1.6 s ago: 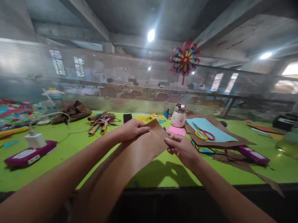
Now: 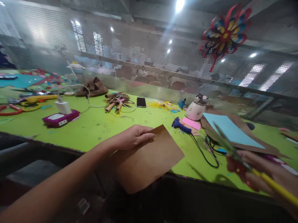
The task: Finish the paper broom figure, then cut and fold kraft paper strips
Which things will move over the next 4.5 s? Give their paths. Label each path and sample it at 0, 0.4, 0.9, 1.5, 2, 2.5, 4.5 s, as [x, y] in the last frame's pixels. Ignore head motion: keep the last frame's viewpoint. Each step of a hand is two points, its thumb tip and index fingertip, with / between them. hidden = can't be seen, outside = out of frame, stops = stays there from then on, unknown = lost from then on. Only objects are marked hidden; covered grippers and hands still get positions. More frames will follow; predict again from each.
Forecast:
long brown kraft paper strip: [149, 160] [145, 181] [151, 186] [151, 187] [152, 188] [151, 187] [174, 159]
scissors with red and yellow handles: [249, 168] [228, 216] [223, 217] [224, 219] [224, 219] [223, 219] [220, 139]
left hand: [155, 137]/[144, 142] [150, 148]/[140, 155] [152, 153]/[140, 160] [153, 155]/[142, 162] [153, 156]/[141, 163] [153, 157]/[141, 164] [187, 155]/[201, 168]
right hand: [239, 178]/[229, 159] outside/[207, 198] outside/[203, 196] outside/[203, 199] outside/[202, 201] outside/[202, 200] [204, 152]/[196, 127]

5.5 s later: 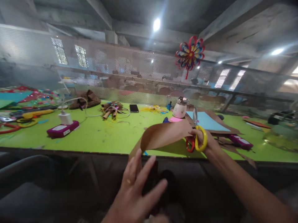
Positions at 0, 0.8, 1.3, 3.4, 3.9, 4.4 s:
long brown kraft paper strip: [161, 135] [141, 142] [143, 147] [132, 145] [130, 145] [129, 146]
scissors with red and yellow handles: [196, 132] [188, 144] hidden [196, 179] stops
left hand: [153, 202]/[157, 179] [169, 172]/[173, 169] [165, 148]/[169, 145] [160, 145]/[160, 140] [159, 146]/[159, 141] [160, 149]/[159, 144]
right hand: [189, 134]/[193, 132] [178, 143]/[183, 142] unknown

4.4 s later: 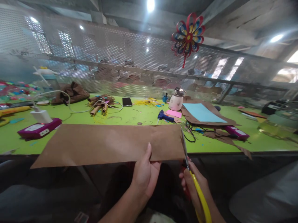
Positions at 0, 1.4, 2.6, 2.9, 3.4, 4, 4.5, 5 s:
long brown kraft paper strip: [116, 144] [117, 148] [109, 150] [87, 145] [106, 148] [132, 153] [150, 159] [146, 137]
scissors with red and yellow handles: [191, 173] [190, 170] [191, 132] [187, 125] [192, 118] [193, 120] stops
left hand: [152, 145]/[152, 139] [152, 148]/[153, 141] [147, 146]/[145, 139] [147, 148]/[143, 141] unknown
right hand: [183, 168]/[181, 160] [182, 164]/[179, 158] [192, 135]/[192, 128] [189, 126]/[189, 121] [193, 118]/[190, 114] [195, 155]/[188, 149] [164, 115]/[157, 130] [152, 100]/[151, 102]

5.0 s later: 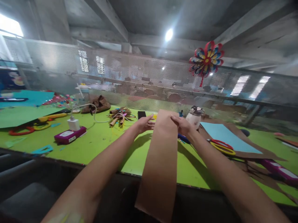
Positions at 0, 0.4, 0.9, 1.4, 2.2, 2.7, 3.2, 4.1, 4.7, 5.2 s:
long brown kraft paper strip: [162, 158] [160, 167] [166, 154] [169, 157] [170, 160] [168, 158] [171, 158] [169, 158] stops
left hand: [155, 117]/[156, 121] [165, 129]/[165, 129] [167, 131]/[169, 127] [164, 133]/[167, 130] [164, 132]/[167, 130] [166, 132]/[166, 130] [167, 132]/[167, 131] [164, 129]/[165, 127] stops
right hand: [171, 119]/[169, 120] [168, 129]/[166, 130] [171, 131]/[169, 129] [171, 132]/[170, 130] [173, 133]/[172, 130] [172, 132]/[172, 129] [171, 133]/[171, 131] [175, 130]/[174, 128] [175, 130]/[175, 129] [178, 128]/[177, 127]

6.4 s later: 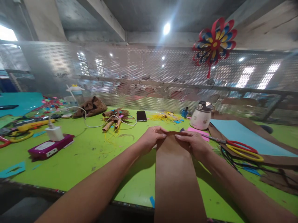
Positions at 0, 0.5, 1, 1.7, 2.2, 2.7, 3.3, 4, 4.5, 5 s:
long brown kraft paper strip: [177, 177] [179, 178] [183, 178] [177, 178] [177, 178] [177, 181] [178, 181] [181, 184] [185, 183] [186, 179]
left hand: [168, 137]/[167, 134] [166, 137]/[169, 133] [164, 137]/[170, 132] [169, 137]/[169, 134] [165, 135]/[166, 132] [170, 138]/[169, 136] [167, 138]/[167, 135] [164, 131]/[166, 135] [176, 140]/[165, 148] [173, 138]/[165, 145]
right hand: [176, 137]/[175, 135] [177, 137]/[175, 134] [179, 137]/[175, 134] [178, 138]/[177, 135] [180, 136]/[180, 134] [176, 139]/[175, 136] [178, 138]/[178, 135] [182, 139]/[181, 138] [179, 140]/[177, 137] [184, 139]/[178, 135]

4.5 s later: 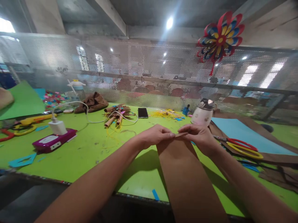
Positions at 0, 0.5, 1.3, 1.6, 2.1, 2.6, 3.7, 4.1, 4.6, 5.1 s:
long brown kraft paper strip: [186, 177] [187, 173] [198, 175] [198, 175] [197, 177] [198, 178] [204, 178] [203, 178] [206, 181] [208, 180]
left hand: [179, 136]/[167, 143] [176, 134]/[167, 141] [180, 139]/[173, 145] [181, 138]/[172, 144] [180, 139]/[172, 144] [179, 139]/[173, 144] [180, 139]/[173, 147] [181, 139]/[173, 148] [183, 141]/[168, 148] [181, 141]/[172, 148]
right hand: [181, 136]/[180, 133] [186, 135]/[180, 131] [180, 135]/[181, 140] [182, 129]/[181, 137] [178, 135]/[181, 138] [183, 126]/[181, 136] [183, 132]/[184, 134] [184, 132]/[186, 134] [181, 135]/[184, 137] [185, 133]/[188, 135]

